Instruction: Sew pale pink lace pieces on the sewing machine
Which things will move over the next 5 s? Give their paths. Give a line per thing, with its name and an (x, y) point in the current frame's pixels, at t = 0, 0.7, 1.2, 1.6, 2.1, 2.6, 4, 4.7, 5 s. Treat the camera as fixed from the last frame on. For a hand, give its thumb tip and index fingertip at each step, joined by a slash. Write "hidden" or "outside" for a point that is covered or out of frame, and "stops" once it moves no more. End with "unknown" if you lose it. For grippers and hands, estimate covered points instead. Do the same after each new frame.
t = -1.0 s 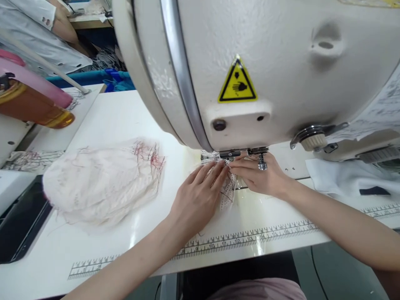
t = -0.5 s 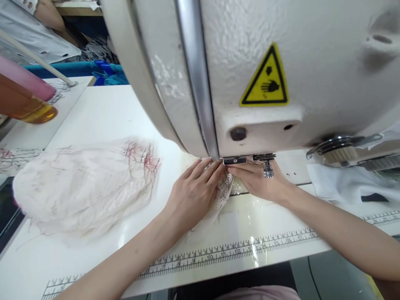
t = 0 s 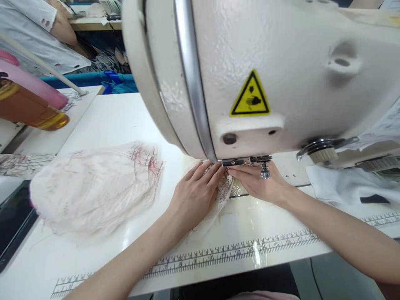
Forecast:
pale pink lace piece: (217, 190) (211, 180) (214, 177) (217, 176) (215, 177) (214, 175) (210, 170) (213, 170) (214, 171)
left hand: (216, 183)/(225, 166) (185, 217)/(201, 206) (203, 177)/(216, 180) (214, 184)/(228, 173) (209, 184)/(226, 172) (214, 188)/(227, 170) (210, 183)/(221, 171) (218, 184)/(220, 168) (219, 185)/(222, 169)
right hand: (240, 174)/(228, 171) (240, 179)/(227, 178) (235, 179)/(225, 176) (234, 181)/(225, 185) (234, 181)/(224, 187) (237, 177)/(228, 182) (233, 178)/(222, 180) (235, 178)/(223, 180) (240, 173)/(229, 175)

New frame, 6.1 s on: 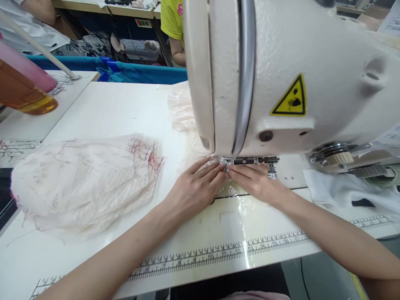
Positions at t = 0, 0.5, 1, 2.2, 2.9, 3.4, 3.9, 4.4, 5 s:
pale pink lace piece: (211, 163) (213, 168) (214, 171) (216, 177) (218, 174) (217, 170) (212, 167) (209, 162) (205, 158)
left hand: (220, 181)/(224, 177) (215, 183)/(218, 185) (220, 190)/(215, 197) (220, 190)/(227, 169) (224, 189)/(229, 168) (225, 189)/(232, 169) (223, 185)/(226, 177) (218, 179)/(222, 176) (218, 177)/(222, 169)
right hand: (239, 175)/(225, 176) (233, 184)/(230, 186) (230, 195)/(231, 199) (230, 192)/(227, 197) (243, 176)/(240, 186) (239, 175)/(241, 178) (237, 181)/(228, 185) (235, 180)/(226, 182) (235, 174)/(228, 176)

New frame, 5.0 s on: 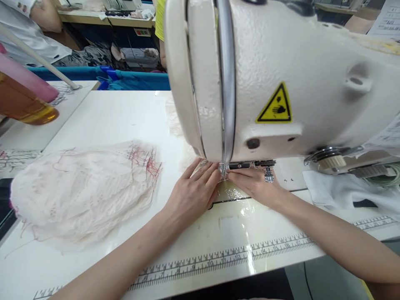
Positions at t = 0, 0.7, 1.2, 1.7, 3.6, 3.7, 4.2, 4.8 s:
pale pink lace piece: (203, 163) (199, 159) (197, 160) (195, 159) (199, 166) stops
pale pink lace piece: (86, 191) (86, 191) (86, 191) (86, 191) (90, 195) (93, 194) (100, 198) (188, 250)
left hand: (217, 182)/(220, 174) (218, 182)/(223, 169) (217, 183)/(226, 171) (219, 183)/(226, 170) (120, 180)/(118, 179) (103, 181)/(107, 184) (77, 180)/(90, 187) (173, 194)/(173, 210)
right hand: (234, 178)/(226, 180) (233, 173)/(230, 168) (233, 171)/(232, 169) (232, 181)/(228, 173) (240, 176)/(238, 171) (240, 175)/(240, 171) (240, 174)/(241, 171) (243, 169)/(241, 169)

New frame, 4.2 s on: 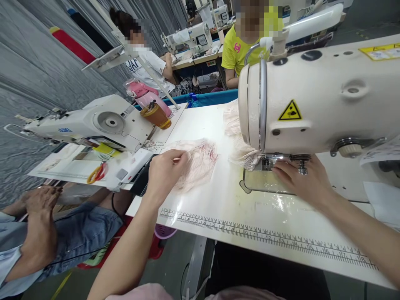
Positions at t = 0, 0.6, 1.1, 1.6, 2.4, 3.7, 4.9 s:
pale pink lace piece: (191, 165) (235, 193) (258, 195) (255, 186) (256, 184) (254, 174) (256, 171)
left hand: (184, 153)/(187, 159) (228, 162)/(227, 173) (269, 190)/(272, 173) (268, 181)/(269, 164) (268, 181)/(270, 165) (254, 181)/(256, 188) (261, 186)/(268, 178)
right hand: (277, 167)/(279, 166) (279, 163)/(278, 164) (284, 167)/(272, 167) (274, 166)/(268, 163) (283, 169)/(270, 166) (271, 187)/(268, 188) (275, 178)/(268, 178)

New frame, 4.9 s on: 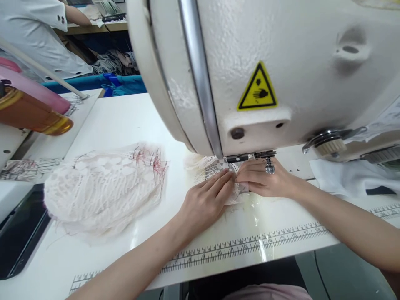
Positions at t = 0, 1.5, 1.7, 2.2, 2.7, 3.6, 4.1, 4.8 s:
pale pink lace piece: (220, 179) (213, 174) (213, 172) (215, 172) (211, 169) (212, 165) stops
left hand: (230, 194)/(235, 183) (214, 185)/(224, 173) (220, 184)/(227, 168) (227, 185)/(232, 169) (226, 184)/(232, 172) (214, 179)/(224, 170) (216, 179)/(226, 169) (221, 181)/(226, 168)
right hand: (243, 180)/(236, 181) (236, 178)/(229, 181) (239, 175)/(231, 178) (242, 168)/(239, 176) (241, 167)/(234, 172) (232, 178)/(226, 180) (232, 180)/(224, 185) (233, 180)/(226, 186)

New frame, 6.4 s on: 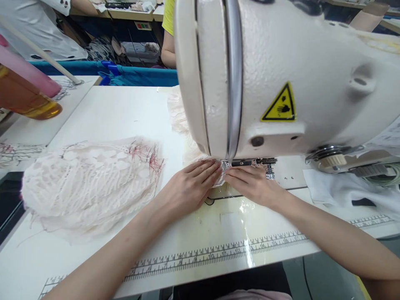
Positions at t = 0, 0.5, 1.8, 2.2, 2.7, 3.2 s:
pale pink lace piece: (209, 163) (204, 159) (198, 153) (198, 153) (195, 153) (193, 152)
left hand: (213, 183)/(225, 173) (215, 181)/(226, 172) (223, 182)/(228, 169) stops
right hand: (237, 177)/(224, 180) (234, 179)/(222, 183) (238, 168)/(227, 168) (236, 174)/(229, 171) (231, 182)/(226, 171) (229, 182)/(226, 167)

